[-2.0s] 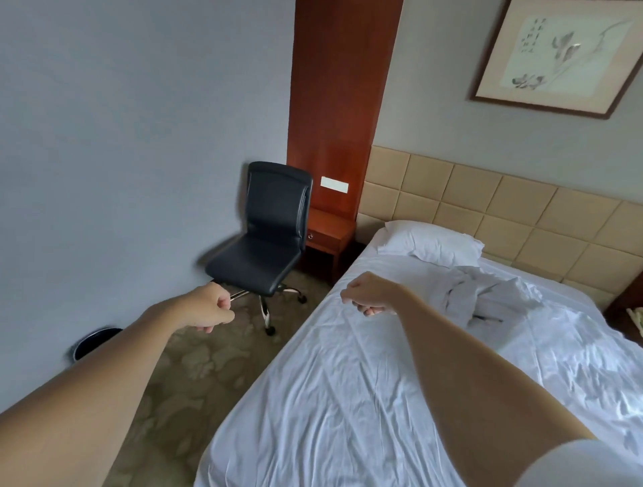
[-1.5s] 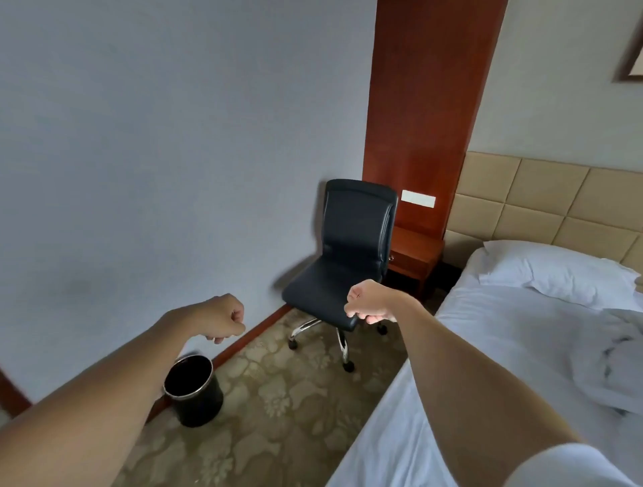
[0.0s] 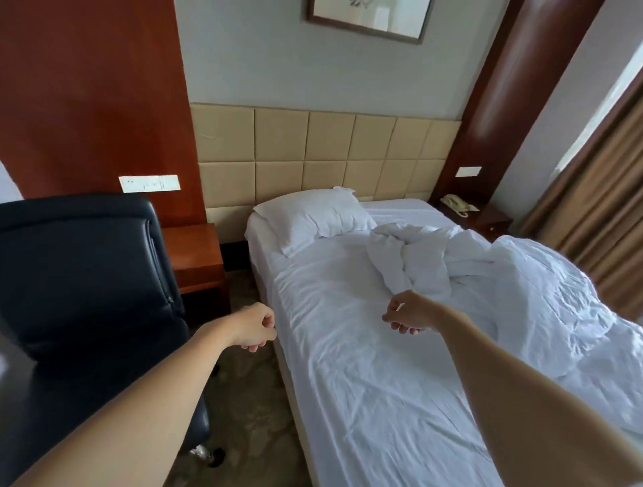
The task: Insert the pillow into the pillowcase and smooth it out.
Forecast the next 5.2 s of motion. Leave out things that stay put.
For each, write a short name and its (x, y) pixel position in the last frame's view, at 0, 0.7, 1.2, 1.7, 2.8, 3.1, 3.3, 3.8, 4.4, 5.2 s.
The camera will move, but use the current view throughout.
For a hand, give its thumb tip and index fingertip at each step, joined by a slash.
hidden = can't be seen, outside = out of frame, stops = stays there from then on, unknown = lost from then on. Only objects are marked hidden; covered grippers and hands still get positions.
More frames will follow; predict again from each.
white duvet: (527, 301) (527, 301) (527, 301) (466, 250) (459, 246) (448, 237) (440, 229) (419, 217) (402, 207) (402, 208)
left hand: (270, 333)/(266, 334) (281, 225)/(279, 223) (305, 192)/(304, 191) (337, 202)/(337, 200) (366, 219)/(358, 232) (336, 217)/(335, 222) (337, 190)/(332, 209) (318, 171)/(324, 180) (305, 176)/(310, 189) (303, 161)/(301, 171)
right hand: (383, 317)/(390, 319) (353, 232)/(355, 234) (360, 207)/(360, 211) (385, 227)/(386, 232) (359, 219)/(353, 218) (345, 211)/(340, 213) (348, 208)/(348, 229) (349, 193)/(348, 206) (331, 176)/(327, 182) (335, 196)/(339, 198)

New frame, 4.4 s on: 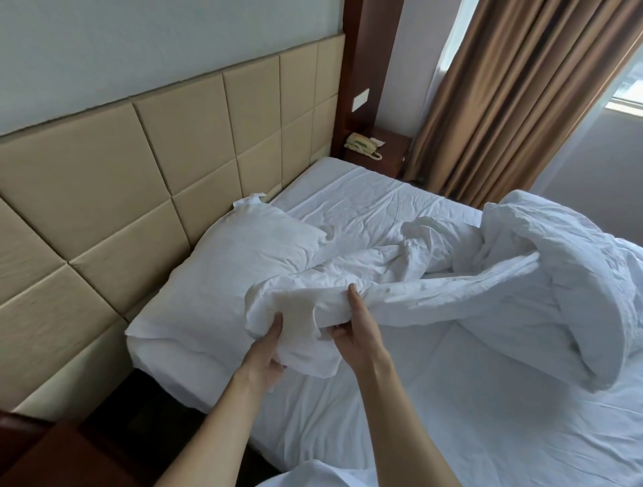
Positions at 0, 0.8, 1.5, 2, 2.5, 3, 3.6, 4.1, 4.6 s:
white duvet: (502, 286) (506, 288) (448, 313) (350, 340) (288, 345) (299, 323) (322, 315) (325, 309) (280, 344)
left hand: (279, 309)/(296, 319) (247, 272)/(244, 282) (168, 254)/(199, 268) (6, 264)/(37, 263) outside (4, 317)/(28, 332) (20, 309)/(38, 331) (10, 317)/(31, 335) outside
right hand: (344, 285)/(331, 293) (373, 321)/(375, 316) (240, 322)/(264, 340) (61, 338)/(136, 329) (14, 369)/(69, 385) (143, 368)/(148, 340) (234, 369)/(229, 341) (265, 316)/(274, 315) (221, 309)/(251, 302)

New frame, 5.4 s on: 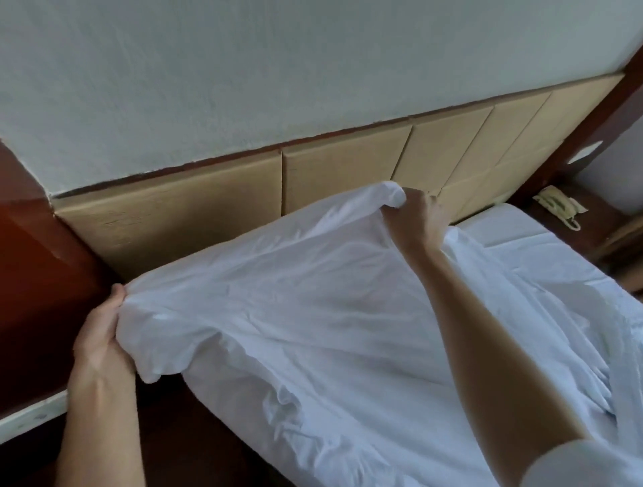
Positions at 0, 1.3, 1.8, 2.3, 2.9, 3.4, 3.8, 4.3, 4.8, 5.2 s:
white duvet: (402, 351) (481, 384) (483, 365) (508, 366) (546, 381) (564, 388) (575, 324) (548, 281) (491, 386) (491, 386)
left hand: (129, 283)/(157, 291) (357, 295)/(360, 299) (447, 286)/(437, 274) (436, 296)/(425, 288) (447, 309)/(444, 303) (457, 279)/(453, 278) (459, 224)/(459, 225) (430, 220)/(428, 206) (385, 288)/(380, 293) (340, 356)/(339, 361)
right hand: (392, 203)/(394, 219) (456, 309)/(458, 304) (453, 338)/(458, 300) (464, 308)/(462, 303) (476, 332)/(486, 292) (494, 334)/(489, 328) (539, 256)/(538, 245) (478, 223)/(479, 218) (456, 295)/(450, 301) (410, 376)/(412, 379)

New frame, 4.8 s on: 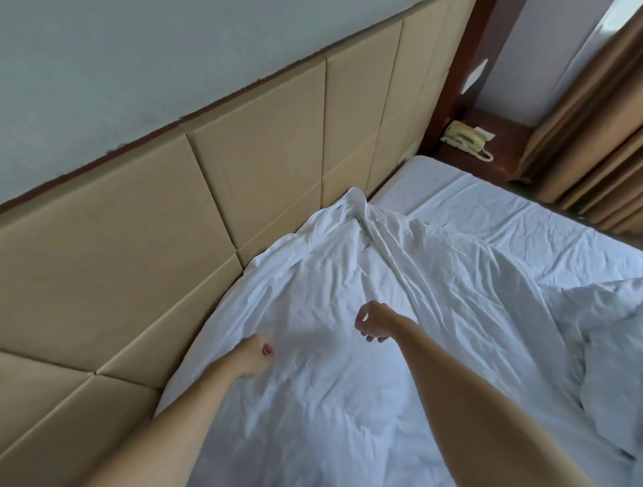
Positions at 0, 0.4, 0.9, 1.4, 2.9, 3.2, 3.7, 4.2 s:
white duvet: (447, 336) (447, 336) (447, 336) outside outside outside outside outside
left hand: (272, 354)/(270, 361) (233, 483)/outside outside outside outside outside outside outside
right hand: (367, 323)/(364, 331) (336, 464)/(340, 466) outside outside outside outside outside outside

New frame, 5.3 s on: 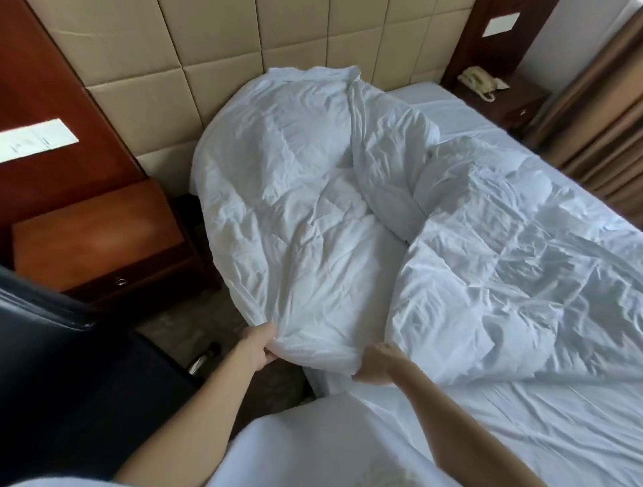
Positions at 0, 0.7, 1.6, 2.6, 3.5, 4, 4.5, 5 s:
white duvet: (407, 236) (400, 319) (435, 291) (499, 400) (603, 453) outside outside outside
left hand: (278, 337)/(275, 328) (244, 417)/(241, 405) (328, 459)/(326, 448) outside outside outside outside outside
right hand: (353, 372)/(365, 356) outside/(345, 476) (446, 424)/(427, 402) outside outside outside outside outside

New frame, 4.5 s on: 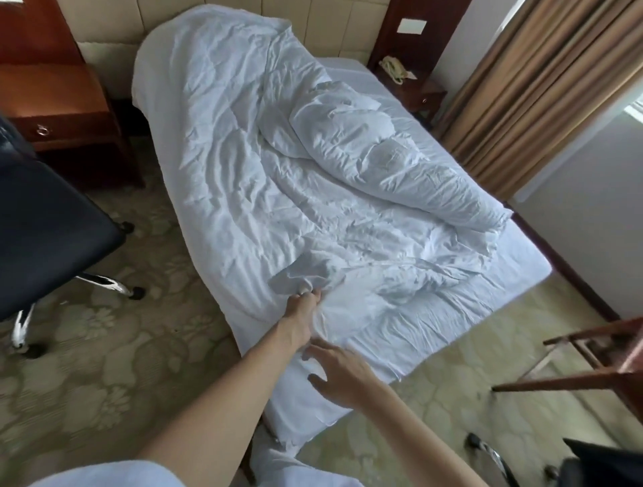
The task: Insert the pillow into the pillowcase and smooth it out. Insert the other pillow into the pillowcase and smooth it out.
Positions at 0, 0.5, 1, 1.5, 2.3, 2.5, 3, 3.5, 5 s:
white duvet: (316, 181) (356, 203) (404, 223) (405, 277) (381, 365) (319, 229) stops
left hand: (320, 293)/(319, 298) (335, 315)/(322, 320) (376, 387)/(357, 329) (359, 451)/(366, 458) outside outside outside (491, 385)/(486, 385) (456, 250)/(461, 253)
right hand: (312, 370)/(305, 353) (364, 332)/(372, 283) (378, 368)/(387, 346) (396, 393)/(392, 364) outside outside (487, 446)/(492, 447) (560, 366)/(561, 366) (469, 243)/(471, 221)

